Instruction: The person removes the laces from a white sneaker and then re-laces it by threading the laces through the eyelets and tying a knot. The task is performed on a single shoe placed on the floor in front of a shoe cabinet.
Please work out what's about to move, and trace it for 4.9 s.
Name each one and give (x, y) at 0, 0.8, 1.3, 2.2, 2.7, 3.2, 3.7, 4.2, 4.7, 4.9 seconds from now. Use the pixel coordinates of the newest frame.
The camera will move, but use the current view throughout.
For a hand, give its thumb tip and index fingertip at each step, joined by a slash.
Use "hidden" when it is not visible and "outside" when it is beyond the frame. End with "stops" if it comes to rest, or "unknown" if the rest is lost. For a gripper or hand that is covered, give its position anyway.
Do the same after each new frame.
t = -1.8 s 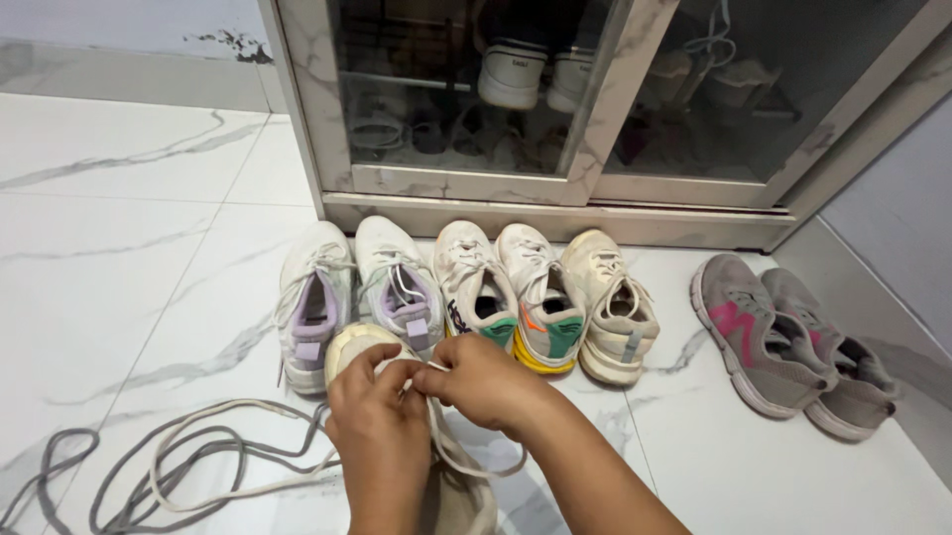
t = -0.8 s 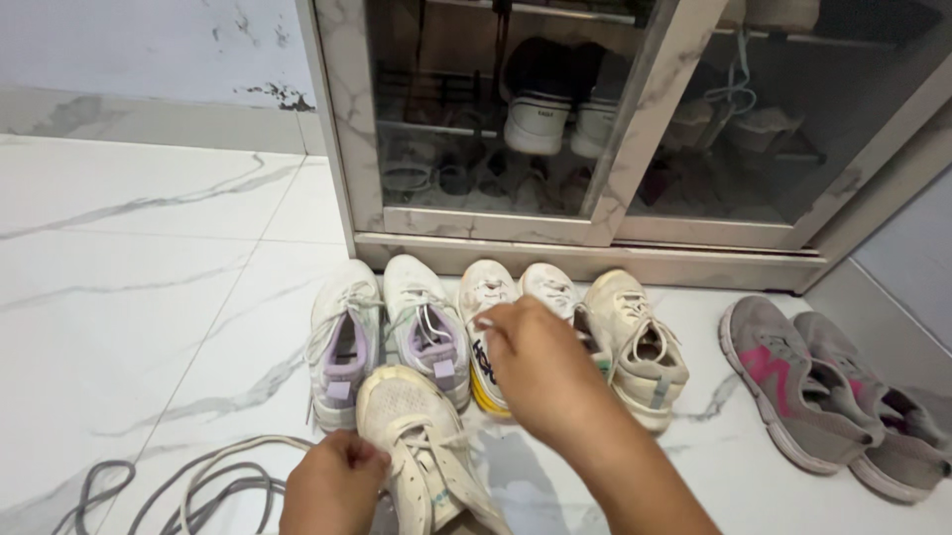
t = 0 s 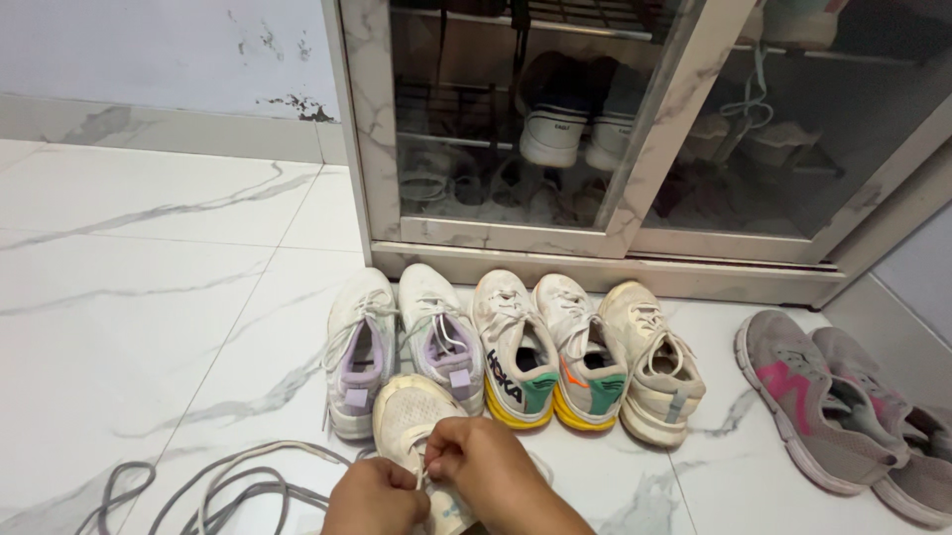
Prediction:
cream mesh sneaker: (428, 461) (432, 475) (432, 474) (438, 471) (433, 455) (432, 472) (434, 473) (436, 412) (426, 399) (428, 402)
white shoelace: (421, 468) (412, 477) (413, 482) (328, 385) (300, 447) (375, 478) (410, 483) (405, 434) (396, 418) (403, 410)
left hand: (419, 502)/(407, 490) (400, 487)/(402, 498) (406, 490)/(406, 493) (190, 333)/(208, 326) (410, 476)/(407, 446) (348, 425)/(372, 480) (355, 407)/(372, 484) (340, 396)/(364, 469) (361, 446)/(313, 415) (407, 418)/(395, 410)
right hand: (436, 470)/(435, 464) (424, 477)/(428, 477) (425, 487)/(429, 479) (416, 485)/(419, 478) (370, 454)/(372, 436) (413, 474)/(418, 421) (478, 497)/(477, 418) (489, 414)/(480, 376) (460, 417)/(469, 372) (458, 417)/(471, 374)

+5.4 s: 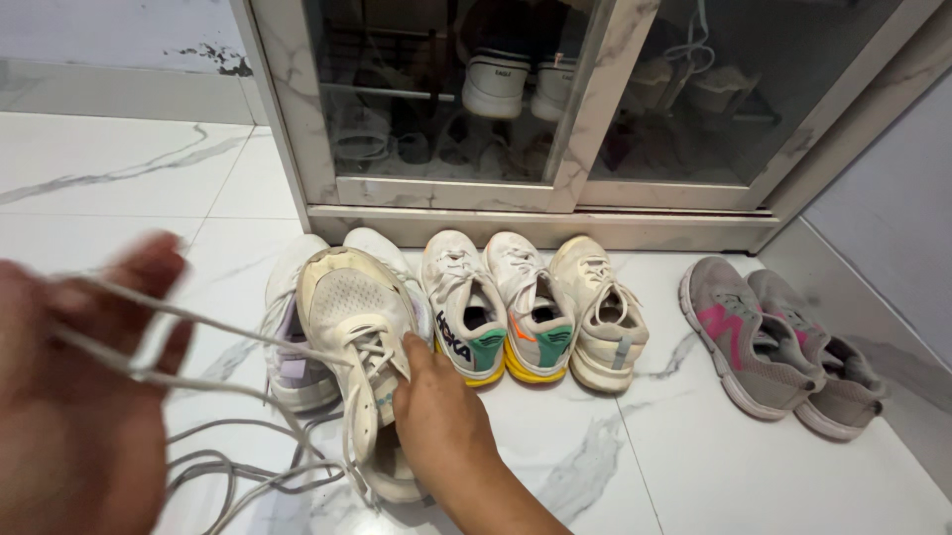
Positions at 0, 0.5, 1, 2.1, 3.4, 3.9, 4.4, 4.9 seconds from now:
white shoelace: (223, 342) (350, 348) (332, 356) (381, 348) (391, 361) (387, 357) (394, 366) (448, 338)
left hand: (33, 284)/(97, 304) (312, 302)/(337, 381) (283, 338)/(273, 371) (384, 363)/(376, 345) (396, 375)/(388, 377) (391, 370)/(386, 374) (402, 369)/(380, 366) (402, 383)/(367, 352)
right hand: (405, 383)/(415, 339) (400, 330)/(391, 306) (385, 369)/(367, 362) (396, 346)/(394, 337) (411, 362)/(417, 363) (408, 362)/(411, 364) (416, 349)/(421, 352) (577, 240)/(557, 250)

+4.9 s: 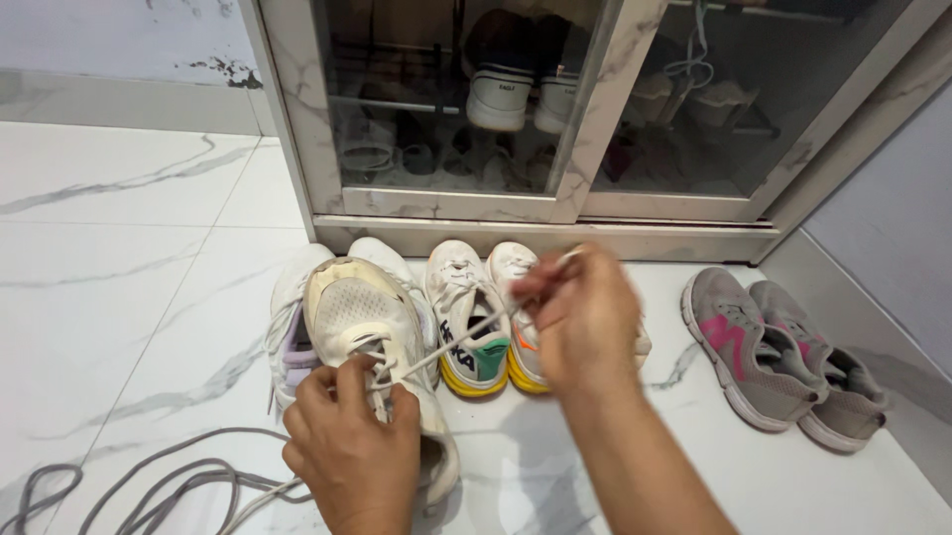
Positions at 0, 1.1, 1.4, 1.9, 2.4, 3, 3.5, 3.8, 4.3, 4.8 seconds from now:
white shoelace: (446, 349) (470, 306) (467, 264) (445, 342) (402, 377) (420, 369) (401, 368) (409, 367) (381, 383) (367, 383)
left hand: (401, 394)/(365, 364) (393, 394)/(341, 362) (384, 390)/(340, 369) (363, 398)/(341, 393) (355, 402)/(327, 402) (354, 409)/(339, 417) (358, 417)/(338, 417) (361, 417)/(346, 419) (356, 417)/(353, 421) (352, 416)/(352, 418)
right hand: (573, 253)/(553, 263) (554, 232)/(555, 256) (532, 234)/(528, 249) (393, 384)/(380, 353) (394, 387)/(406, 369) (357, 409)/(351, 397) (379, 398)/(373, 392) (369, 401)/(361, 397) (381, 403)/(383, 396) (373, 413)/(371, 412)

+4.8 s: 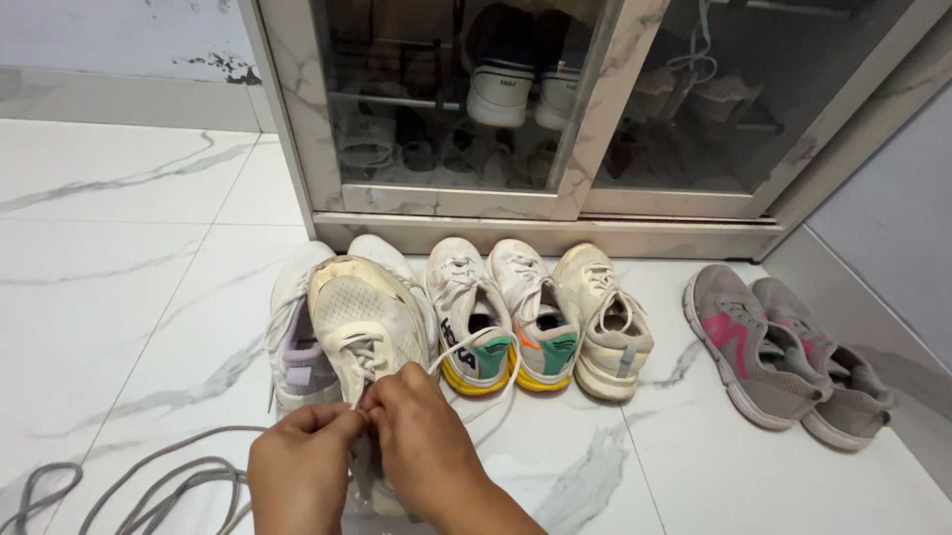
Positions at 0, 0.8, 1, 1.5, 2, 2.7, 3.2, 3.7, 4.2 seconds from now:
white shoelace: (372, 379) (377, 388) (363, 373) (345, 382) (355, 380) (344, 411) (361, 396) (298, 436) (372, 385)
left hand: (357, 412)/(357, 414) (367, 406)/(369, 411) (338, 384)/(330, 388) (327, 407)/(323, 402) (345, 398)/(341, 400) (248, 363)/(258, 361) (312, 371)/(328, 384) (134, 399)/(143, 418) (357, 412)/(339, 394)
right hand: (378, 410)/(376, 408) (389, 395)/(393, 380) (369, 408)/(369, 380) (362, 433)/(359, 405) (373, 443)/(380, 405) (413, 442)/(420, 378) (419, 435)/(412, 392) (411, 430)/(433, 373) (391, 422)/(405, 385)

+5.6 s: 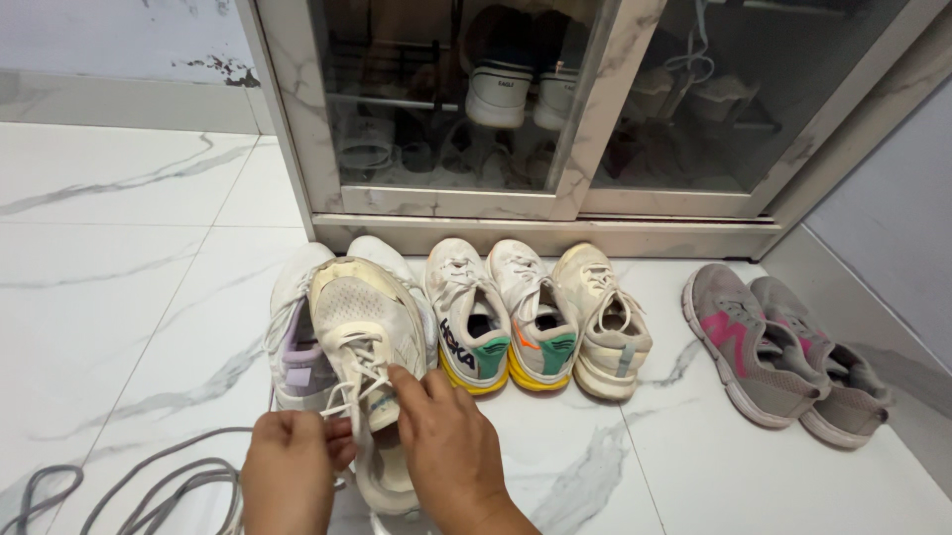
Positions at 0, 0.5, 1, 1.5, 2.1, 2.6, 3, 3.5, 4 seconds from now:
white shoelace: (345, 398) (270, 394) (375, 350) (375, 395) (294, 421) (389, 390) (393, 382) (383, 385) (380, 390)
left hand: (308, 409)/(321, 417) (110, 378)/(135, 360) (393, 406)/(397, 403) (321, 341)/(350, 338) (13, 310)/(51, 286) (378, 366)/(372, 356) (384, 388)/(381, 379) (370, 403)/(357, 354) (366, 407)/(344, 363)
right hand: (404, 412)/(395, 369) (397, 414)/(393, 367) (407, 330)/(384, 344) (420, 291)/(393, 294) (340, 436)/(356, 372) (394, 410)/(403, 399) (407, 402)/(415, 394) (395, 409)/(404, 395) (386, 410)/(391, 396)

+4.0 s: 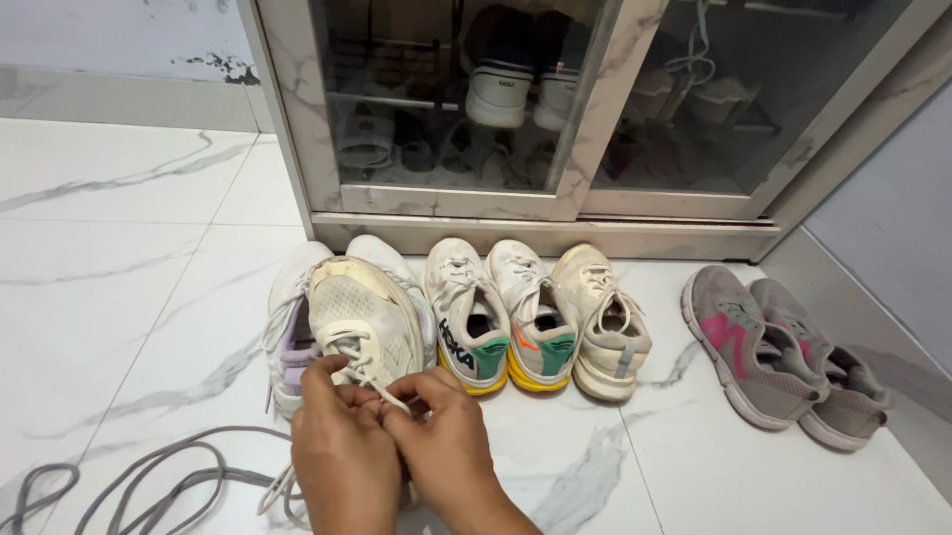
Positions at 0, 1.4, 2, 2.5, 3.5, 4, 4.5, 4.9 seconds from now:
cream mesh sneaker: (372, 382) (373, 382) (371, 378) (365, 353) (382, 372) (370, 368) (404, 368) (389, 366)
white shoelace: (381, 389) (379, 386) (384, 385) (379, 372) (439, 338) (418, 351) (482, 329) (497, 354)
left hand: (367, 406)/(345, 362) (368, 403)/(335, 371) (381, 406)/(347, 382) (377, 396)/(345, 364) (404, 388)/(394, 378) (400, 327)/(397, 321) (443, 394)/(409, 340) (379, 411)/(385, 336)
right hand: (386, 409)/(392, 395) (392, 406)/(396, 395) (406, 399)/(406, 396) (409, 383)/(405, 386) (521, 269)/(502, 280) (397, 384)/(382, 380) (441, 294)/(429, 315) (462, 330)/(449, 354)

